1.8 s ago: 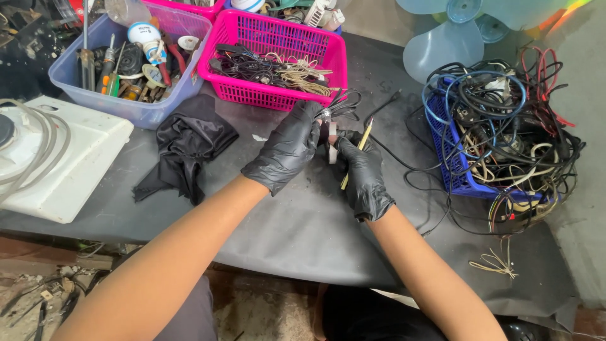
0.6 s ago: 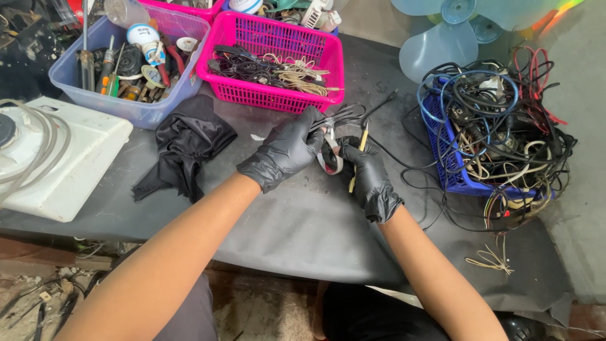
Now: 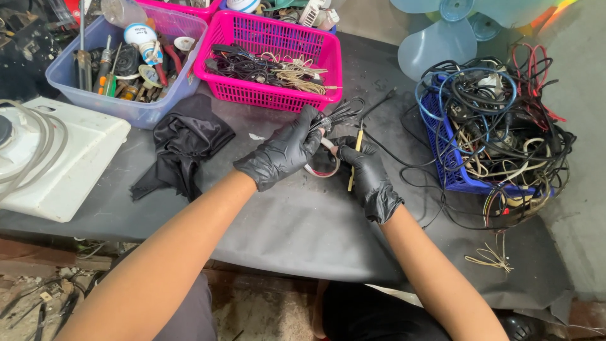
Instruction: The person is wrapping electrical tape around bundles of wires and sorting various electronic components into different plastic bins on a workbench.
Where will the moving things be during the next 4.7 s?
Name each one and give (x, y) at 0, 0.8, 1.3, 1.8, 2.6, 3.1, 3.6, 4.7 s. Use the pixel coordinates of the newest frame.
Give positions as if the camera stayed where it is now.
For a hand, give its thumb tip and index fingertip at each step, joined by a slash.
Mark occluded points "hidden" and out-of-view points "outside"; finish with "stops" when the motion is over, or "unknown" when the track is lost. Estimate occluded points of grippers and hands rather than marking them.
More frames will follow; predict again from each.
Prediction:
yellow utility knife: (356, 155) (356, 156) (358, 158) (370, 149) (350, 148) (351, 151) (349, 149) (340, 145)
left hand: (321, 131)/(320, 118) (332, 130)/(331, 112) (333, 146)/(335, 132) (334, 147)/(333, 116) (331, 142)/(329, 118) (330, 144)/(328, 121) (323, 141)/(323, 127) (332, 128)/(327, 118)
right hand: (328, 143)/(332, 141) (328, 146)/(332, 145) (329, 145)/(332, 144) (354, 148)/(361, 152) (349, 146)/(346, 149) (347, 155)/(346, 152) (344, 153)/(346, 152) (334, 145)/(336, 147)

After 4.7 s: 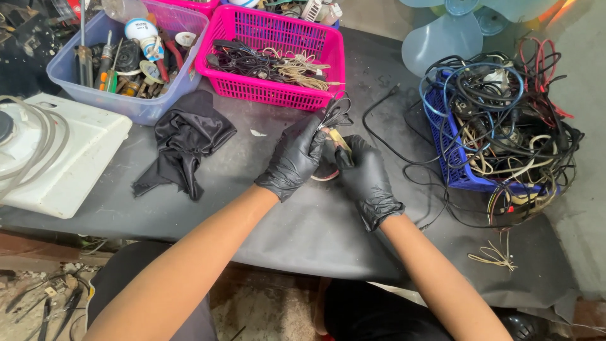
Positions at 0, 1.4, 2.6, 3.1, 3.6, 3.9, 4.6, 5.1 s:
roll of clear tape: (324, 163) (321, 171) (324, 165) (323, 167) (323, 168) (320, 174) (319, 177) (319, 171)
yellow utility knife: (342, 144) (332, 142) (336, 139) (333, 137) (329, 137) hidden hidden hidden
left hand: (334, 127)/(329, 118) (334, 132)/(324, 132) (324, 134)/(319, 126) (328, 135)/(321, 129) (333, 131)/(326, 126) (336, 129)/(327, 127) (333, 129)/(324, 132) (328, 130)/(320, 132)
right hand: (336, 144)/(338, 146) (327, 143)/(316, 150) (341, 155)/(339, 129) (340, 148)/(342, 140) (339, 151)/(341, 145) (332, 151)/(340, 145) (328, 140)/(334, 153) (338, 146)/(339, 135)

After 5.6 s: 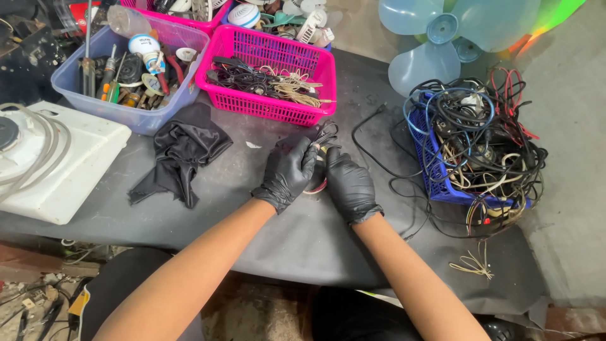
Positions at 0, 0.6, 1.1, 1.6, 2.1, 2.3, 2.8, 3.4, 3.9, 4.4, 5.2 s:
black power adapter with bundled cord: (319, 138) (321, 144) (321, 144) (322, 147) (323, 146) (321, 148) (323, 151) (324, 150) (314, 133) (309, 131) (314, 135)
roll of clear tape: (315, 178) (315, 179) (315, 179) (316, 181) (317, 180) (315, 182) (317, 183) (316, 179) (312, 166) (314, 164) (315, 169)
yellow utility knife: (325, 151) hidden hidden hidden hidden hidden hidden hidden (327, 149) (356, 160) (333, 156)
left hand: (321, 145)/(314, 145) (327, 146)/(321, 144) (330, 143)/(322, 142) (326, 150)/(322, 145) (325, 151)/(318, 146) (328, 152)/(318, 150) (320, 163)/(313, 155) (311, 162)/(308, 156) (312, 138)/(307, 138) (305, 134)/(303, 135) (313, 143)/(310, 136)
right hand: (337, 165)/(338, 151) (332, 160)/(334, 160) (332, 151)/(338, 159) (332, 155)/(337, 161) (336, 156)/(338, 161) (331, 157)/(334, 163) (328, 162)/(330, 164) (326, 162)/(333, 159) (333, 161)/(338, 153) (356, 148)/(340, 165) (328, 152)/(326, 158)

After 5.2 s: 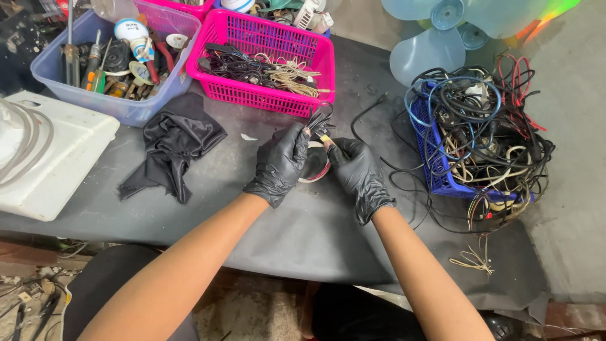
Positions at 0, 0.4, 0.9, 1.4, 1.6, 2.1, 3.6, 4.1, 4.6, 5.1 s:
black power adapter with bundled cord: (312, 125) (313, 126) (310, 125) (311, 127) (306, 122) (309, 125) (311, 113) (290, 104) (303, 115) (307, 113)
roll of clear tape: (312, 161) (311, 161) (311, 162) (309, 163) (311, 161) (310, 162) (317, 156) (341, 161) (327, 154) (327, 154)
yellow utility knife: (331, 147) (335, 147) (328, 144) (324, 142) (325, 139) (324, 141) (357, 141) (376, 164) stops
left hand: (310, 133)/(307, 127) (311, 136)/(309, 126) (308, 132)/(306, 124) (309, 132)/(307, 126) (303, 130)/(302, 124) (304, 130)/(304, 128) (309, 123)/(308, 120) (284, 99)/(291, 110) (297, 107)/(300, 124) (306, 114)/(308, 120)
right hand: (326, 143)/(324, 149) (326, 146)/(324, 152) (327, 144)/(325, 149) (320, 142)/(322, 145) (326, 139)/(325, 145) (327, 143)/(326, 147) (323, 144)/(324, 154) (352, 153)/(351, 152) (310, 133)/(315, 136) (305, 119)/(311, 124)

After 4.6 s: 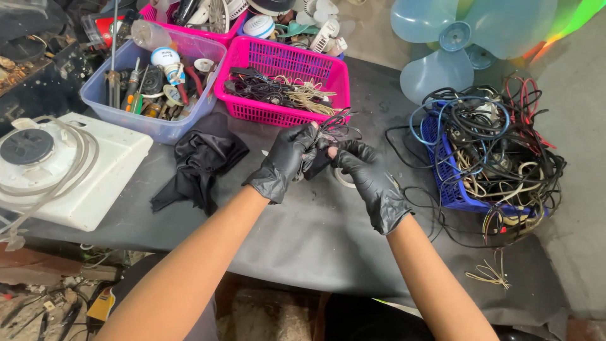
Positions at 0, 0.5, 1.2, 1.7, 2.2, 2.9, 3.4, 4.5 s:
black power adapter with bundled cord: (322, 134) (326, 132) (330, 134) (326, 134) (333, 134) (345, 139) (338, 136) (347, 144)
left hand: (316, 126)/(319, 141) (324, 133)/(326, 138) (326, 137)/(329, 145) (325, 132)/(330, 126) (331, 133)/(334, 129) (346, 153)/(338, 125) (336, 138)/(333, 135) (325, 148)/(322, 145)
right hand: (330, 151)/(333, 153) (326, 138)/(331, 142) (328, 136)/(333, 141) (346, 147)/(345, 151) (339, 136)/(338, 151) (343, 136)/(345, 146) (357, 132)/(359, 150) (349, 149)/(352, 137)

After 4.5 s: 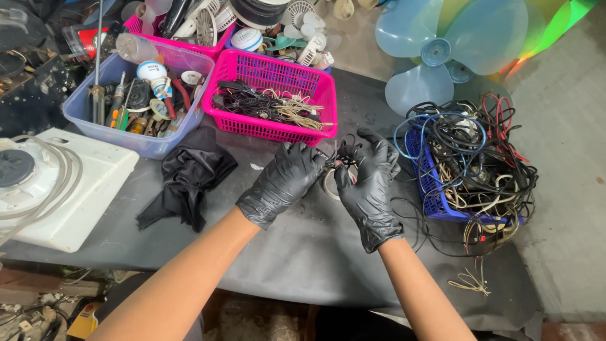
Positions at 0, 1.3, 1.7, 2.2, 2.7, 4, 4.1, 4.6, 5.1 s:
black power adapter with bundled cord: (333, 159) (328, 162) (331, 162) (334, 165) (329, 164) (315, 159) (316, 155) (313, 141) (293, 149)
left hand: (313, 163)/(309, 160) (317, 170)/(315, 160) (319, 165)/(315, 155) (318, 162)/(316, 159) (310, 170)/(311, 159) (313, 165)/(321, 145) (317, 168)/(322, 140) (299, 148)/(308, 153) (280, 151)/(279, 158)
right hand: (336, 165)/(338, 154) (328, 178)/(327, 162) (331, 175)/(330, 156) (335, 176)/(338, 160) (326, 175)/(330, 153) (329, 170)/(315, 148) (332, 165)/(320, 148) (330, 149)/(326, 149) (307, 158)/(306, 143)

